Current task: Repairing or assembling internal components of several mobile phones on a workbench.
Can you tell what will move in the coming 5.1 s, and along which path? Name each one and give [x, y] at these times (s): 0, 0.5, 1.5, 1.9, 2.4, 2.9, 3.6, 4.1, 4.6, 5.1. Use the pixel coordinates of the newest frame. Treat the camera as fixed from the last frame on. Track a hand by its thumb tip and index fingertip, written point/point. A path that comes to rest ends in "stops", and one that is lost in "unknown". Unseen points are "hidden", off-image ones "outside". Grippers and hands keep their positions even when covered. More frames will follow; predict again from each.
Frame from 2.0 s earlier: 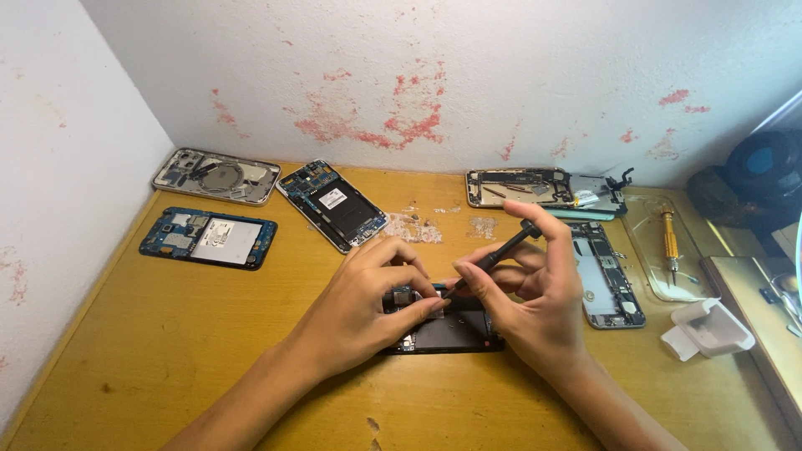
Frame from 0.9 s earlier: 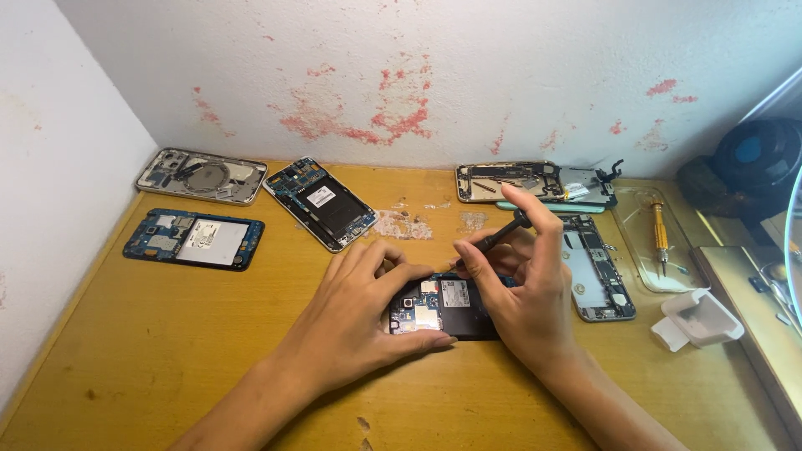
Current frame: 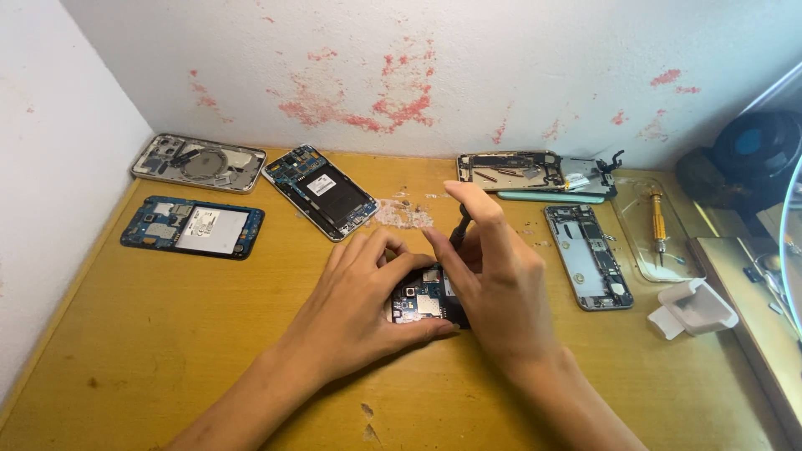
black precision screwdriver: [460, 233] [470, 231] [491, 230] [492, 227] [493, 231] [490, 232] [493, 232] [507, 230] [499, 236] [507, 236]
right hand: [431, 235]/[456, 181] [446, 241]/[473, 179] [470, 235]/[505, 176] [468, 236]/[510, 173] [471, 241]/[507, 179] [473, 246]/[509, 182] [471, 240]/[510, 182] [479, 233]/[533, 177] [478, 236]/[519, 179] [483, 233]/[515, 182]

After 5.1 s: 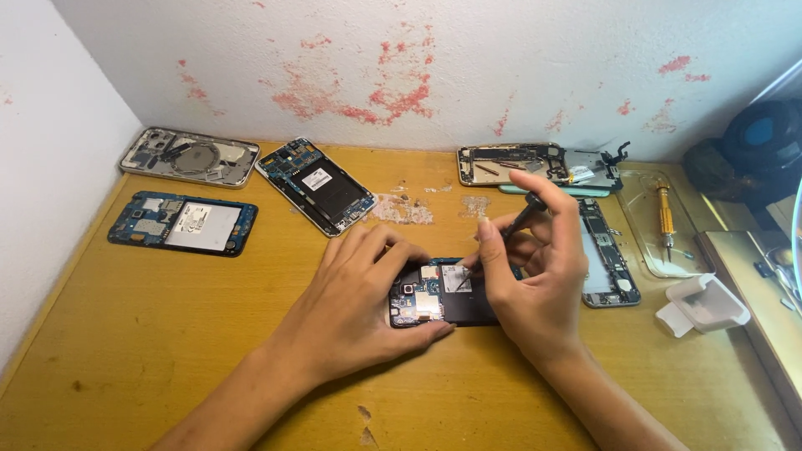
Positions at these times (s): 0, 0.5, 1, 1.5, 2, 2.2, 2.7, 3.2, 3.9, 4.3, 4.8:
black precision screwdriver: [508, 231] [520, 225] [518, 225] [481, 245] [478, 247] [476, 248] [475, 246] [447, 237] [445, 232] [439, 251] [450, 245]
opened black phone with blue circuit board: [455, 293] [456, 291] [457, 292] [474, 305] [472, 306] [469, 306] [468, 303] [460, 305] [460, 303] [453, 303] [464, 302]
left hand: [441, 333]/[422, 265] [425, 329]/[413, 257] [408, 329]/[401, 263] [440, 339]/[420, 269] [435, 338]/[411, 276] [435, 338]/[407, 277] stops
right hand: [482, 228]/[515, 175] [497, 213]/[542, 164] [497, 217]/[561, 162] [459, 245]/[497, 194] [454, 248]/[489, 200] [452, 249]/[488, 192] [452, 249]/[486, 197] [427, 235]/[445, 172] [432, 223]/[430, 170] [456, 231]/[456, 177] [465, 223]/[470, 171]

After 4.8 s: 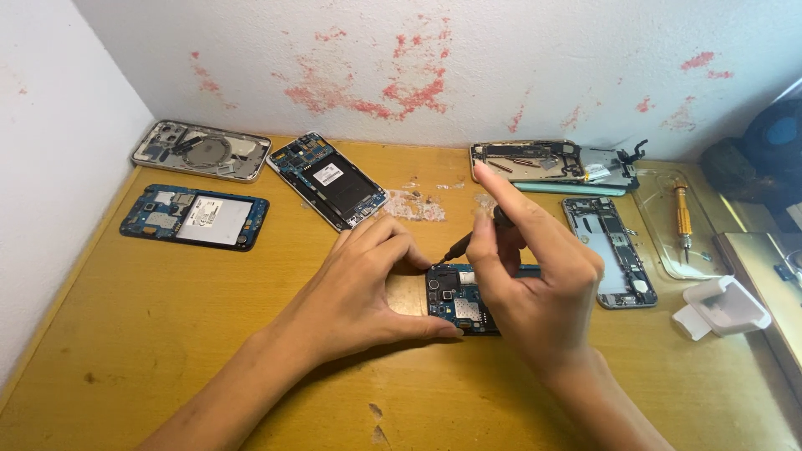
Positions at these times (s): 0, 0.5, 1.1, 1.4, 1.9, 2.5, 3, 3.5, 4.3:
black precision screwdriver: [467, 242] [468, 241] [474, 238] [474, 237] [474, 238] [495, 229] [535, 228] [517, 229] [540, 209]
left hand: [447, 335]/[417, 274] [446, 336]/[416, 272] [443, 337]/[416, 274] [444, 337]/[417, 274] [444, 337]/[417, 273] [449, 336]/[430, 263] [425, 331]/[407, 263] [466, 289]/[454, 276] [446, 331]/[424, 257]
right hand: [483, 220]/[490, 166] [483, 218]/[494, 164] [493, 215]/[501, 161] [492, 220]/[499, 159] [495, 215]/[502, 159] [477, 222]/[521, 160] [534, 206]/[559, 168] [513, 213]/[530, 174] [543, 191]/[574, 159]

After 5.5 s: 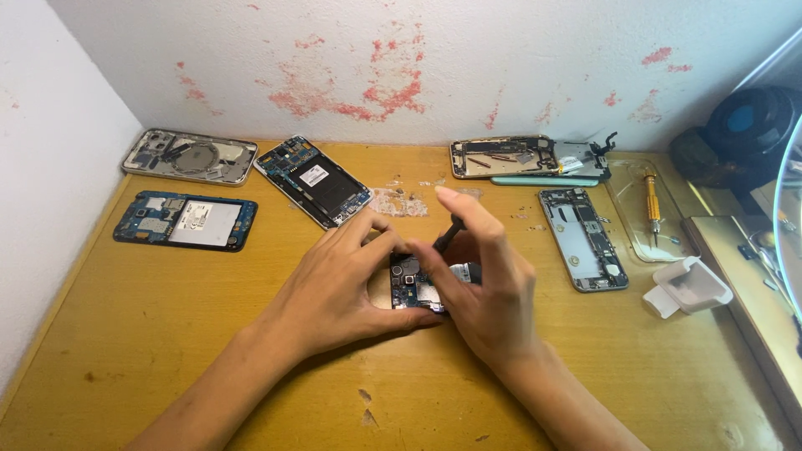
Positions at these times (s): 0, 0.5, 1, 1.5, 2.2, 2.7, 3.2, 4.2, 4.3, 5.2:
black precision screwdriver: [445, 239] [438, 243] [432, 244] [442, 243] [446, 240] [446, 241] [449, 238] [449, 235] [449, 235] [480, 223]
left hand: [429, 322]/[400, 254] [425, 323]/[401, 254] [420, 317]/[392, 260] [421, 317]/[399, 258] [426, 324]/[403, 258] [424, 325]/[406, 259] [426, 323]/[403, 254] [425, 327]/[404, 256] [424, 326]/[402, 255] [427, 287]/[417, 276]
right hand: [417, 244]/[454, 189] [415, 247]/[441, 198] [410, 256]/[428, 201] [422, 261]/[451, 191] [432, 260]/[458, 185] [444, 263]/[463, 186] [434, 250]/[464, 181] [433, 246]/[466, 173] [430, 242]/[468, 173] [462, 219]/[511, 162]

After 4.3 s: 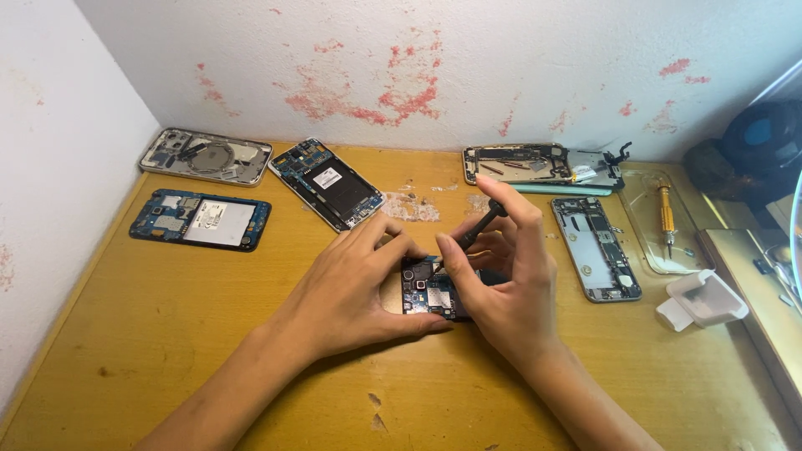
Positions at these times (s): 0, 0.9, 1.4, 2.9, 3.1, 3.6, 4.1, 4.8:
black precision screwdriver: [466, 239] [497, 227] [525, 220] [451, 294] [452, 298] [441, 295] [430, 300] [439, 290]
left hand: [438, 330]/[416, 258] [442, 290]/[431, 279] [457, 331]/[440, 248] [433, 327]/[425, 259] [433, 331]/[419, 263] [436, 329]/[419, 263] [435, 333]/[421, 255] [432, 345]/[425, 262]
right hand: [446, 245]/[486, 177] [478, 223]/[530, 167] [505, 215]/[567, 155] [421, 291]/[445, 250] [426, 281]/[437, 249] [448, 266]/[458, 234] [438, 274]/[434, 244] [445, 278]/[439, 232]

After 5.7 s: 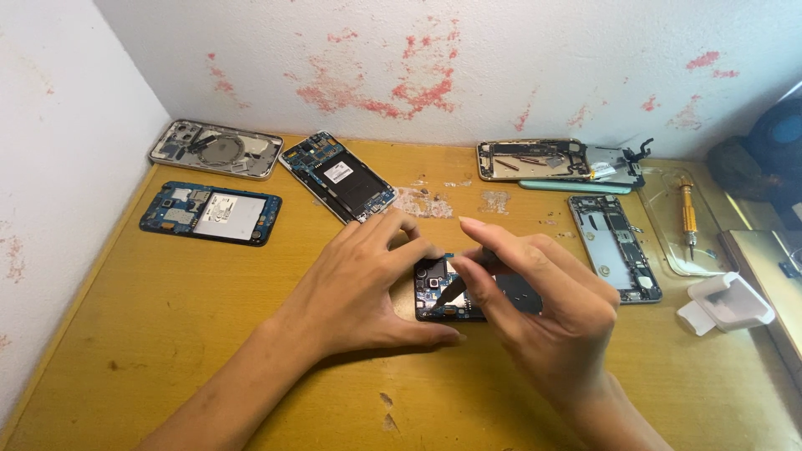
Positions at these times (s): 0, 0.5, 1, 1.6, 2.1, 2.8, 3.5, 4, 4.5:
black precision screwdriver: [459, 284] [457, 286] [458, 287] [472, 265] [519, 236] [496, 241] [505, 236] [516, 229] [548, 214]
left hand: [450, 344]/[436, 256] [451, 339]/[439, 257] [449, 337]/[438, 257] [447, 335]/[436, 259] [463, 289]/[442, 282] [418, 242]/[420, 234] [440, 294]/[428, 284] [439, 283]/[426, 271] [488, 295]/[483, 282]
right hand: [469, 257]/[475, 213] [474, 262]/[472, 217] [476, 264]/[471, 223] [465, 258]/[484, 206] [529, 208]/[554, 163] [489, 230]/[513, 184] [514, 214]/[538, 171] [522, 205]/[548, 167] [565, 186]/[589, 151]

